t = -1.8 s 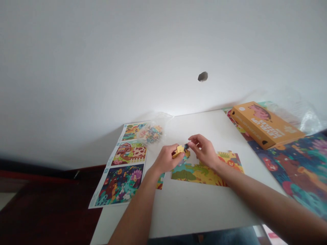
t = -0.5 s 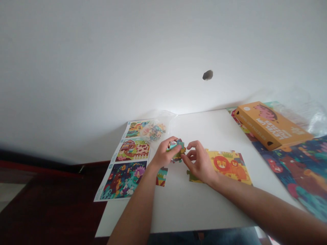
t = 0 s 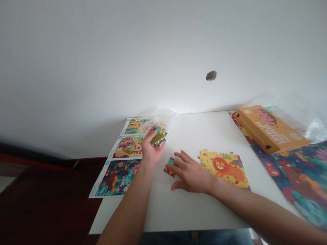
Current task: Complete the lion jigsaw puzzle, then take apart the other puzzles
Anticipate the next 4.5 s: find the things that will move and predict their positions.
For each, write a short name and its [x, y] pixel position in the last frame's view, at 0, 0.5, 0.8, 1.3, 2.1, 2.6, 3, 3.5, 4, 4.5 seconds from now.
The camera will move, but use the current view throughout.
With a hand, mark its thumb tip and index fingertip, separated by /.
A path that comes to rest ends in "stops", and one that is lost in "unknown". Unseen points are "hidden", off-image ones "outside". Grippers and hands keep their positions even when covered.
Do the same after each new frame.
stack of colorful jigsaw pieces: [158, 137] [168, 144] [164, 145] [181, 157] [174, 152] [168, 149] [167, 149] [184, 158] [191, 159] [170, 148]
yellow lion jigsaw puzzle: [223, 169] [223, 169] [223, 169] [223, 169] [211, 164] [202, 162] [202, 161] [215, 158] [215, 158] [205, 165]
teal and red jigsaw piece: [170, 167] [180, 157] [185, 145] [183, 158] [173, 152] [168, 149] [167, 149] hidden hidden hidden
left hand: [158, 131]/[156, 128] [167, 136]/[169, 131] [163, 133]/[167, 132] [182, 139]/[189, 138] [177, 141]/[178, 137] [170, 138]/[172, 134] [170, 138]/[171, 134] [193, 155]/[192, 144] [199, 154]/[196, 149] [172, 136]/[170, 137]
right hand: [172, 191]/[167, 169] [184, 162]/[183, 153] [190, 155]/[190, 145] [183, 170]/[184, 156] [188, 180]/[188, 165] [183, 182]/[181, 166] [182, 177]/[181, 164] [183, 164]/[185, 144] [196, 151]/[189, 141] [187, 163]/[184, 145]

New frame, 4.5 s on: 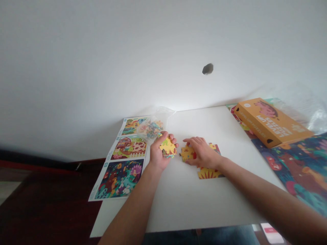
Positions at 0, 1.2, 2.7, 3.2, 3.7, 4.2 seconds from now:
stack of colorful jigsaw pieces: [168, 148] [178, 151] [185, 158] [176, 149] [176, 150] [184, 156]
yellow lion jigsaw puzzle: [205, 162] [199, 163] [202, 173] [196, 167] [198, 151] [201, 162]
left hand: [169, 135]/[168, 136] [179, 150]/[180, 139] [193, 159]/[196, 138] [180, 141]/[179, 138] [179, 140]/[179, 135] [192, 154]/[192, 140]
right hand: [187, 162]/[182, 143] [193, 143]/[190, 138] [190, 145]/[189, 145] [194, 176]/[184, 148] [197, 148]/[190, 140] [192, 145]/[189, 139]

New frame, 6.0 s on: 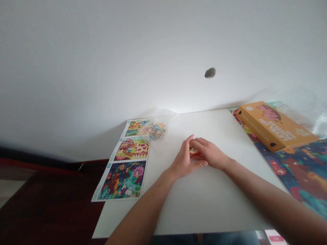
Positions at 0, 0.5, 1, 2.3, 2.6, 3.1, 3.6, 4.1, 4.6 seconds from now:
stack of colorful jigsaw pieces: [194, 151] [203, 139] [217, 128] [197, 151] [192, 150] [173, 131] hidden hidden hidden
clear plastic bag of jigsaw pieces: [155, 129] [157, 128] [190, 140] [203, 154] [198, 150] [179, 124] [196, 139] [197, 138] [196, 133]
left hand: [206, 164]/[195, 136] [168, 140]/[166, 133] [188, 149]/[187, 147] [199, 161]/[198, 145] [199, 153]/[196, 142] [173, 135]/[172, 130] [176, 132]/[191, 134] [183, 138]/[192, 136] [185, 140]/[182, 134]
right hand: [192, 155]/[189, 149] [196, 140]/[201, 132] [210, 128]/[214, 125] [195, 150]/[194, 140] [201, 142]/[198, 145] [203, 139]/[221, 116] [209, 136]/[203, 124] [221, 126]/[204, 122] [205, 135]/[204, 133]

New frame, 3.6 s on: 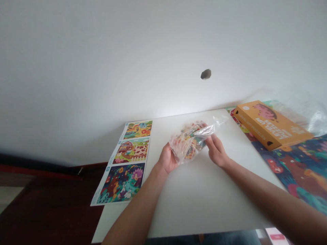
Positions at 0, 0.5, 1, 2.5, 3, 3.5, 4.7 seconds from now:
clear plastic bag of jigsaw pieces: [193, 140] [194, 139] [193, 134] [188, 131] [193, 140] [191, 143] [189, 114]
left hand: [174, 133]/[189, 135] [180, 139]/[190, 136] [183, 141]/[180, 134] [166, 134]/[164, 135] [180, 142]/[179, 137] [174, 140]/[175, 139] [179, 145]/[173, 129]
right hand: [207, 136]/[200, 124] [218, 126]/[201, 123] [202, 135]/[202, 134] [207, 131]/[208, 136] [201, 139]/[199, 133] [204, 135]/[203, 136] [199, 121]/[197, 116]

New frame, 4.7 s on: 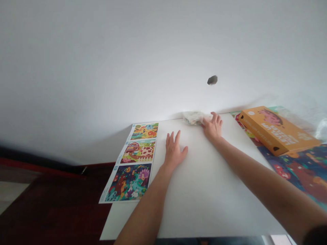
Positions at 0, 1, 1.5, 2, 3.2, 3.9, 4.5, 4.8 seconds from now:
clear plastic bag of jigsaw pieces: [194, 117] [201, 113] stops
orange puzzle box: [277, 130] [277, 130] hidden hidden [216, 154] [172, 146] stops
dark forest animal jigsaw puzzle: [306, 176] [306, 176] [306, 176] [306, 176] outside [277, 192] [241, 186] [246, 184]
dark blue jigsaw piece with orange back: hidden hidden hidden hidden [257, 153] [217, 156] [203, 153] [195, 152]
left hand: [185, 147]/[180, 131] [184, 147]/[184, 139] [184, 146]/[184, 139] [187, 145]/[188, 139] [212, 186]/[218, 158] [232, 231]/[241, 214] [192, 218]/[205, 210] unknown
right hand: [204, 125]/[202, 120] [254, 158]/[249, 152] unknown

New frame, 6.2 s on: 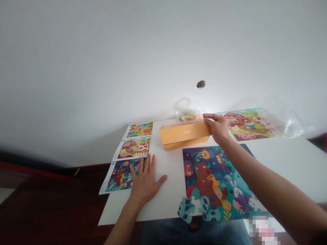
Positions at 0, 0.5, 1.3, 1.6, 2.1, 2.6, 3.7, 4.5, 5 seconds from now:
orange puzzle box: [185, 134] [185, 125] stops
teal leaf-pattern jigsaw piece: [186, 210] [182, 212] [175, 131] stops
dark blue jigsaw piece with orange back: [188, 153] [188, 153] [188, 153] [188, 153] [188, 153] [183, 150] [183, 150] [167, 130] [172, 129]
left hand: [163, 173]/[154, 156] [178, 226]/[185, 211] [173, 129]/[170, 121] [172, 144]/[174, 137] [172, 143]/[176, 138] [178, 150]/[180, 148] [183, 150]/[180, 157] [170, 136]/[171, 134] [173, 140]/[176, 141]
right hand: [204, 119]/[203, 116] [208, 108]/[211, 97] [204, 119]/[199, 116] [210, 116]/[205, 115] [181, 153]/[183, 146] [182, 151]/[185, 148] [187, 149]/[183, 148] [181, 161]/[183, 151] [183, 166]/[183, 158]

